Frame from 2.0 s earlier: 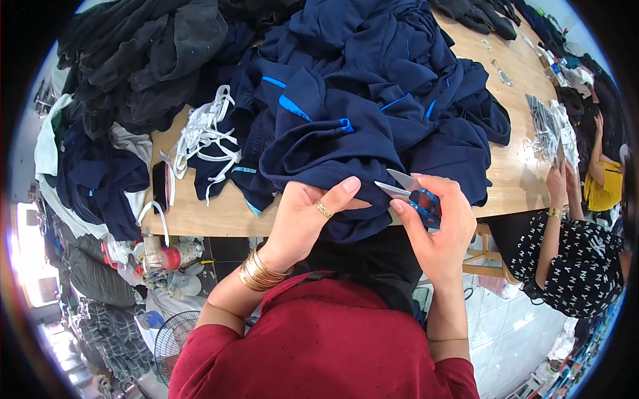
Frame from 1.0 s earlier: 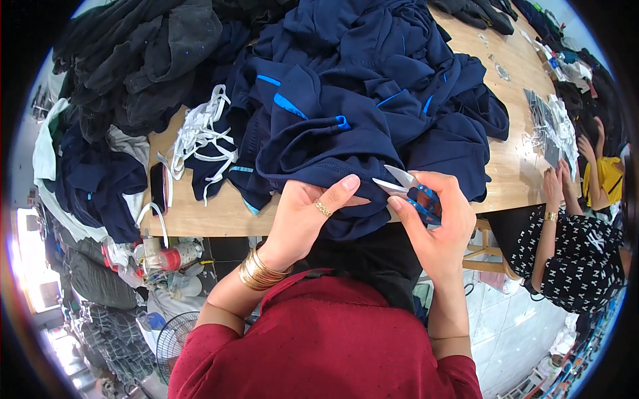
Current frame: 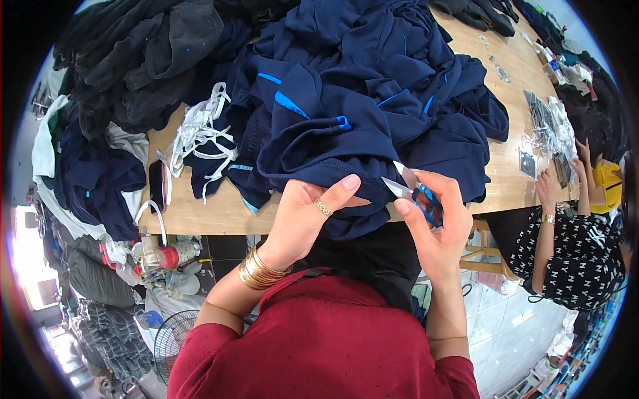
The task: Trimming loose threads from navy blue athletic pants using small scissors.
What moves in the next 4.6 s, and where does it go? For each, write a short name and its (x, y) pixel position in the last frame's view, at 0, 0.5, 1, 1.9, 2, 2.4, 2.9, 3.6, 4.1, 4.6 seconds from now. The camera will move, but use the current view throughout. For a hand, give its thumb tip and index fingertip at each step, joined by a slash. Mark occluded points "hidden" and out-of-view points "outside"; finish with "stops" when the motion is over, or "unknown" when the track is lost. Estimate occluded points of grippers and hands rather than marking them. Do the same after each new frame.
small blue-handled scissors: (416, 194) (427, 185) (418, 205) (410, 200) (409, 199) (407, 199) (412, 195) (421, 180) (464, 192) (443, 202)
left hand: (348, 176)/(363, 173) (359, 189)/(368, 178) (355, 181)/(366, 179) unknown
right hand: (395, 201)/(417, 176) (387, 186)/(392, 183) (398, 208)/(414, 196) (391, 206)/(411, 193) (390, 206)/(410, 193) (388, 205)/(408, 190) (392, 202)/(410, 187) (406, 190)/(414, 178) (442, 173)/(443, 166) (413, 188)/(417, 179)

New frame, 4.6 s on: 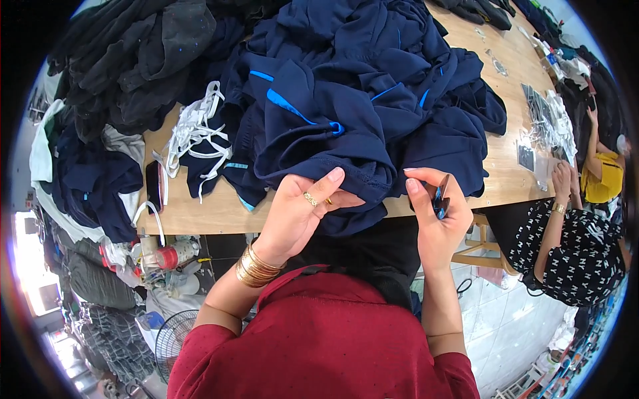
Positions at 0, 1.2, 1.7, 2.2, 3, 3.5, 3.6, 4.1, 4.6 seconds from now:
small blue-handled scissors: (439, 196) (402, 200) (449, 139) (416, 127) (465, 125) (458, 93) (445, 88) (432, 156) (387, 176)
navy athletic pants with blue stripes: (324, 142) (325, 149) (328, 147) (323, 147) (324, 147) (332, 131) (332, 131) (318, 128) (315, 128)
left hand: (333, 171)/(356, 171) (317, 152)/(317, 132) (293, 131)/(300, 129) (298, 130)/(303, 130) (276, 137)/(277, 142) (348, 163)/(321, 157) (350, 167)/(317, 168) (340, 145)/(351, 137) (345, 160)/(350, 149)
right hand: (409, 182)/(412, 173) (385, 183)/(381, 168) (419, 140)/(417, 130) (383, 135)/(382, 124) (436, 126)/(437, 119) (420, 100)/(415, 86) (415, 99)/(409, 85) (400, 147)/(402, 136) (367, 183)/(389, 164)

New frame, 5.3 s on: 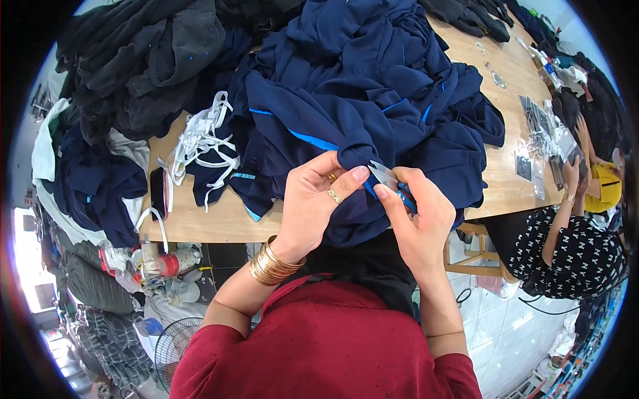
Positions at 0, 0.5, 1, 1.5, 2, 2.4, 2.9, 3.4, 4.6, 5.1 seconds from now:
small blue-handled scissors: (394, 184) (393, 185) (401, 187) (394, 187) (392, 186) (392, 187) (408, 175) (385, 166) (416, 158) (556, 83)
navy athletic pants with blue stripes: (329, 140) (331, 140) (329, 141) (329, 142) (329, 142) (330, 145) (332, 137) (309, 136) (322, 130) (314, 74)
left hand: (361, 172)/(365, 164) (361, 172)/(365, 162) (355, 169)/(362, 160) (356, 175)/(362, 169) (358, 173)/(362, 169) (360, 173)/(365, 165) (352, 162)/(357, 157) (232, 111)/(226, 85) (228, 64)/(236, 55) (132, 34)/(144, 21)
right hand: (377, 189)/(395, 179) (377, 185)/(392, 183) (381, 191)/(400, 177) (375, 193)/(395, 180) (373, 191)/(392, 183) (374, 189)/(390, 185) (393, 182)/(399, 175) (389, 170)/(396, 162) (404, 155)/(410, 136) (526, 70)/(529, 60)

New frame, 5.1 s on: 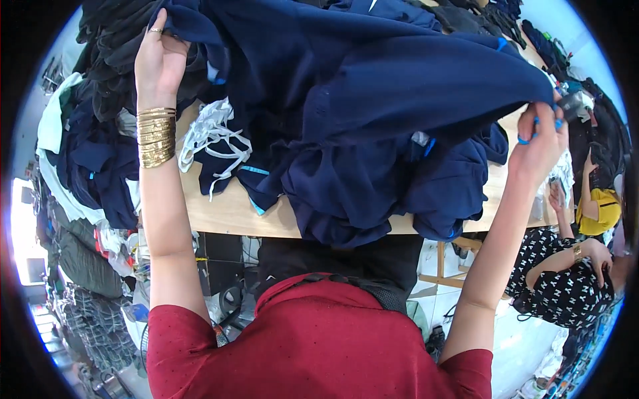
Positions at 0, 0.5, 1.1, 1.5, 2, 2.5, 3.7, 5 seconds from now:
small blue-handled scissors: (559, 110) hidden (520, 210) (475, 130) (428, 208) (423, 236) (420, 243) (404, 226)
navy athletic pants with blue stripes: (334, 80) (352, 38) (388, 136) (384, 124) (375, 137) (368, 140) (364, 150) (363, 150)
left hand: (160, 16)/(173, 5) outside (288, 104)/(291, 88) (417, 162)/(423, 142) (285, 147)/(288, 134) (360, 187)/(377, 196) (376, 212)/(378, 198) (382, 219)/(382, 210)

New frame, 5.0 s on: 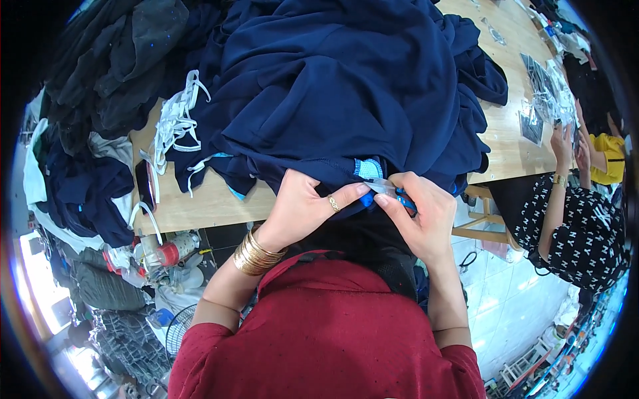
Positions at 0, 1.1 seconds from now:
small blue-handled scissors: (393, 193) (435, 179)
right hand: (376, 196)/(393, 185) (410, 173)/(411, 167)

